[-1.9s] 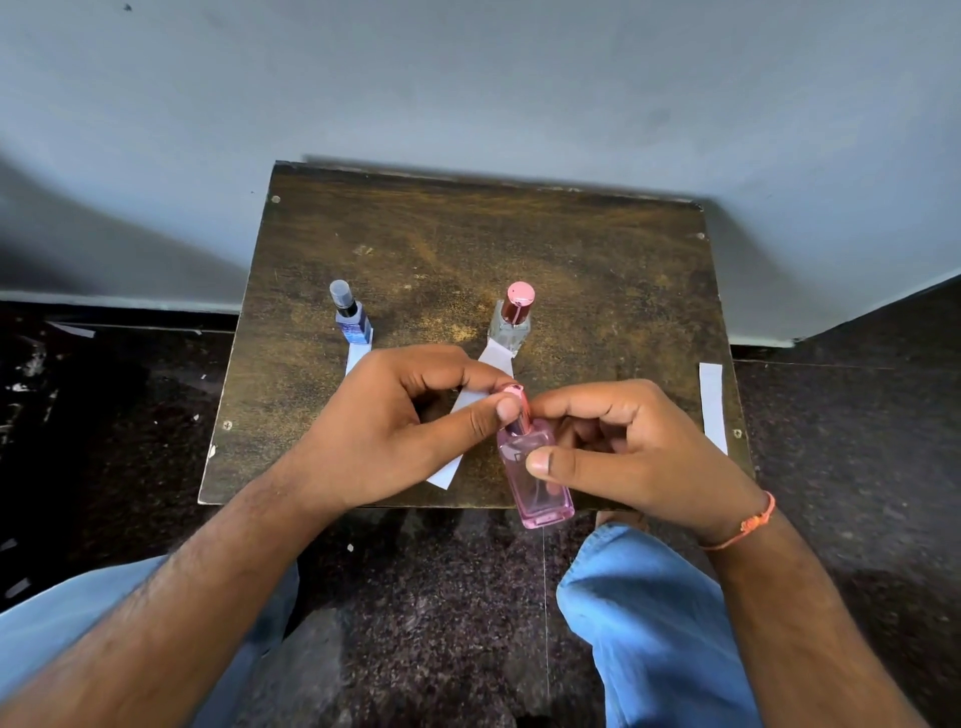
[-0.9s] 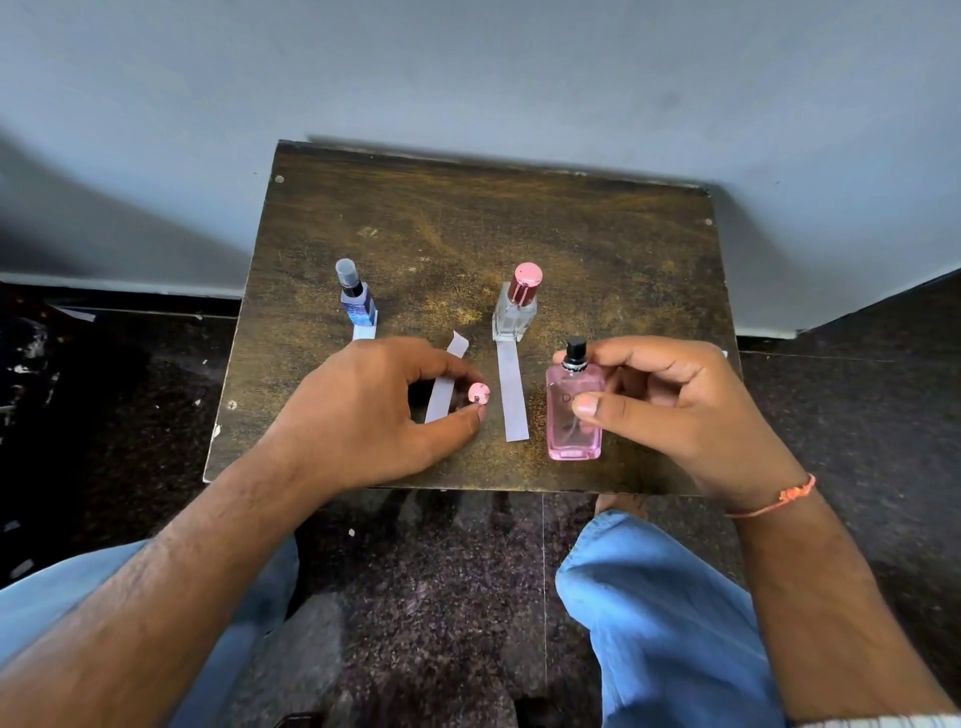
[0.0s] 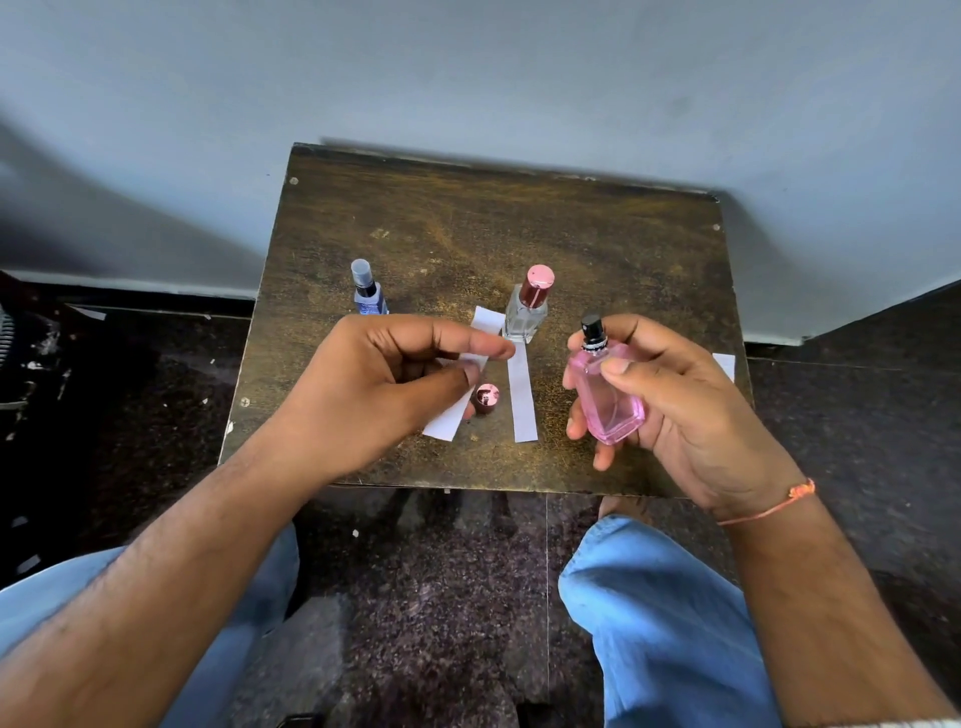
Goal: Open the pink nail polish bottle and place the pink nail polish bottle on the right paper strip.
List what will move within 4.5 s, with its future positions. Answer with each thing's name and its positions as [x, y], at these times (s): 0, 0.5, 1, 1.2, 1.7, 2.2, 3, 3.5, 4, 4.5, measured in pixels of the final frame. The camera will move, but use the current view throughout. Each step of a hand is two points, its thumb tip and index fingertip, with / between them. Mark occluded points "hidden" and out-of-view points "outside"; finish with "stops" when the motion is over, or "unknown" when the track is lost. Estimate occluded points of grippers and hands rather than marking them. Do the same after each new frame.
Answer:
pink glass bottle: [607, 390] [602, 397] [608, 391] [605, 390] [600, 380] [598, 379] [600, 384] [650, 348] [651, 357] [664, 367]
white paper strip: [464, 374] [476, 405] [489, 394] [487, 391] [491, 391] [486, 386] [485, 388] [476, 383] [473, 383] [451, 383]
left hand: [471, 371]/[497, 346] [502, 410]/[526, 331] [500, 395]/[514, 320] [494, 391]/[511, 318] [495, 392]/[505, 308] [491, 390]/[501, 307] [492, 393]/[501, 310] [481, 390]/[490, 309] [477, 388]/[485, 308] [458, 389]/[467, 311]
right hand: [603, 366]/[572, 344] [578, 368]/[552, 352] [588, 352]/[558, 351] [603, 323]/[544, 352] [564, 331]/[553, 378] [565, 336]/[550, 353] [571, 344]/[551, 347] [623, 346]/[639, 311] [645, 369]/[646, 331] [643, 384]/[663, 307]

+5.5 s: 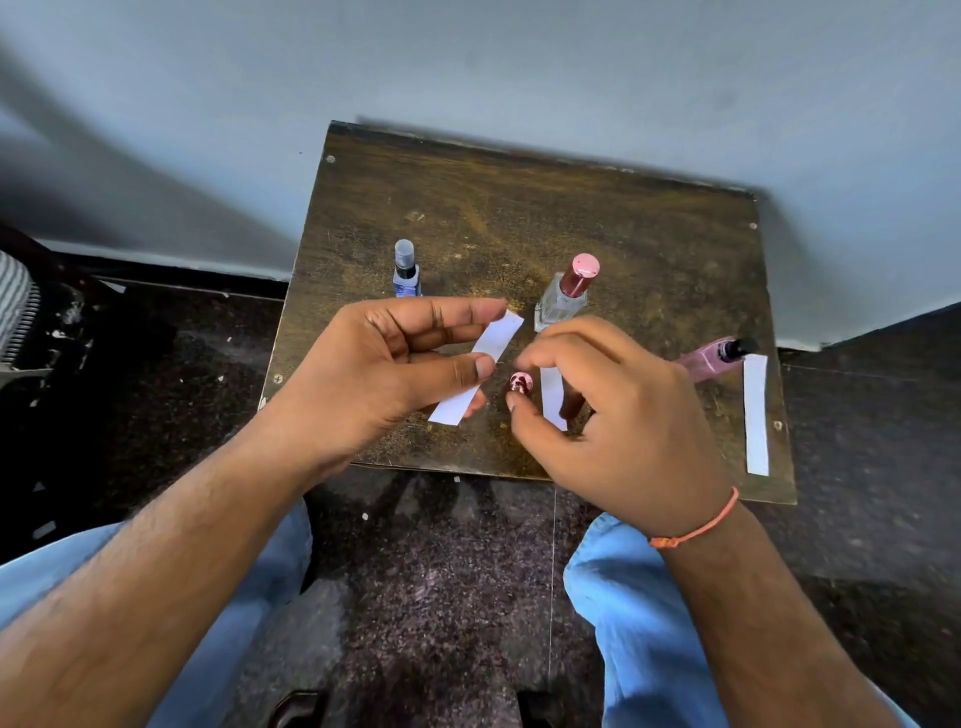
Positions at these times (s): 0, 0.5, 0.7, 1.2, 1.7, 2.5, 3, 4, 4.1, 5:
pink glass bottle: [706, 362] [706, 362] [706, 362] [706, 362] [707, 370] [724, 369] [771, 361] [809, 351] [809, 347] [750, 314]
metallic pink bottle cap: [520, 386] [554, 367] [677, 330] [789, 332] [743, 347] [773, 357] [840, 350] [881, 345] [882, 340] [808, 290]
white paper strip: [475, 368] [479, 369] [486, 371] [551, 409] [589, 417] [632, 382] [654, 386] [672, 377] stops
left hand: [480, 372]/[494, 314] [483, 380]/[499, 309] [491, 383]/[505, 311] [551, 432]/[573, 344] [597, 444]/[619, 351] [617, 380]/[652, 310] [659, 394]/[685, 317] [673, 382]/[689, 327] [665, 390]/[684, 340] [696, 400]/[681, 353]
right hand: [527, 387]/[534, 370] [569, 366]/[563, 344] [693, 341]/[708, 319] [794, 334]/[814, 304] [741, 353]/[758, 324] [708, 380]/[742, 331] [767, 363]/[806, 322] [790, 352]/[874, 304] [792, 348]/[878, 301] [763, 327]/[798, 285]

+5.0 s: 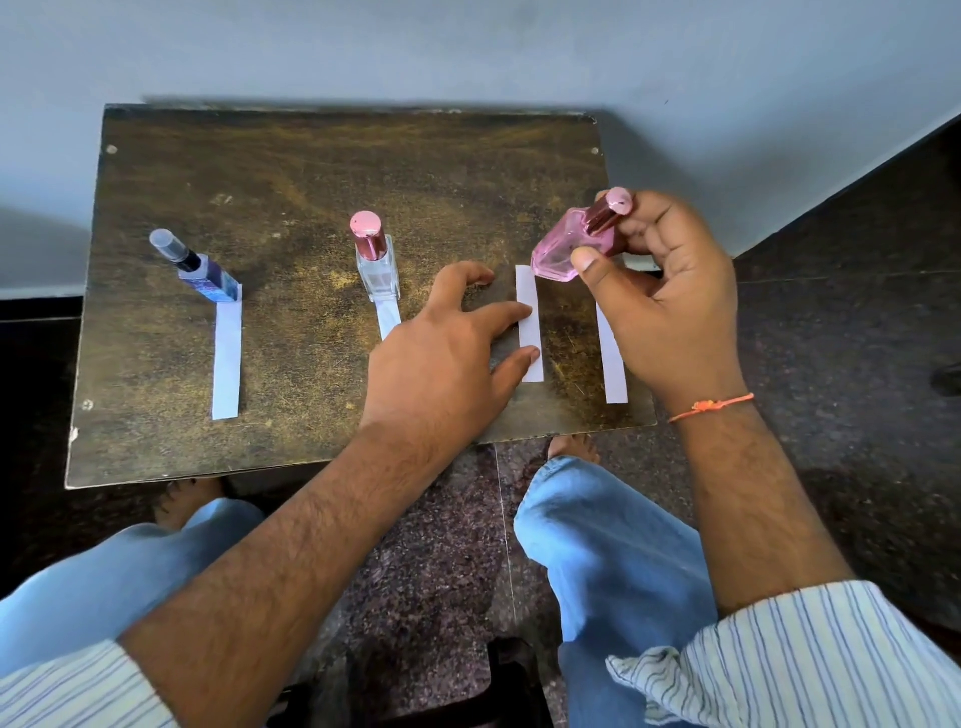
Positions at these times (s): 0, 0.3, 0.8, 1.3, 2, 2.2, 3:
pink glass bottle: [571, 245] [546, 250] [534, 255] stops
metallic pink bottle cap: [608, 210] [576, 217] [554, 219] stops
white paper strip: [613, 357] [613, 357] [613, 357] [613, 357] [600, 344] [581, 344] [593, 338]
left hand: [540, 342]/[525, 297] [540, 343]/[524, 296] [541, 342]/[524, 295] [529, 340]/[523, 314] [379, 386]/[390, 351] [348, 383]/[361, 337] [304, 363]/[324, 333]
right hand: [586, 256]/[608, 206] [564, 257]/[577, 207] [559, 262]/[557, 214] [604, 311]/[613, 254] [604, 354]/[599, 289] [605, 321]/[597, 266] [608, 345]/[598, 289]

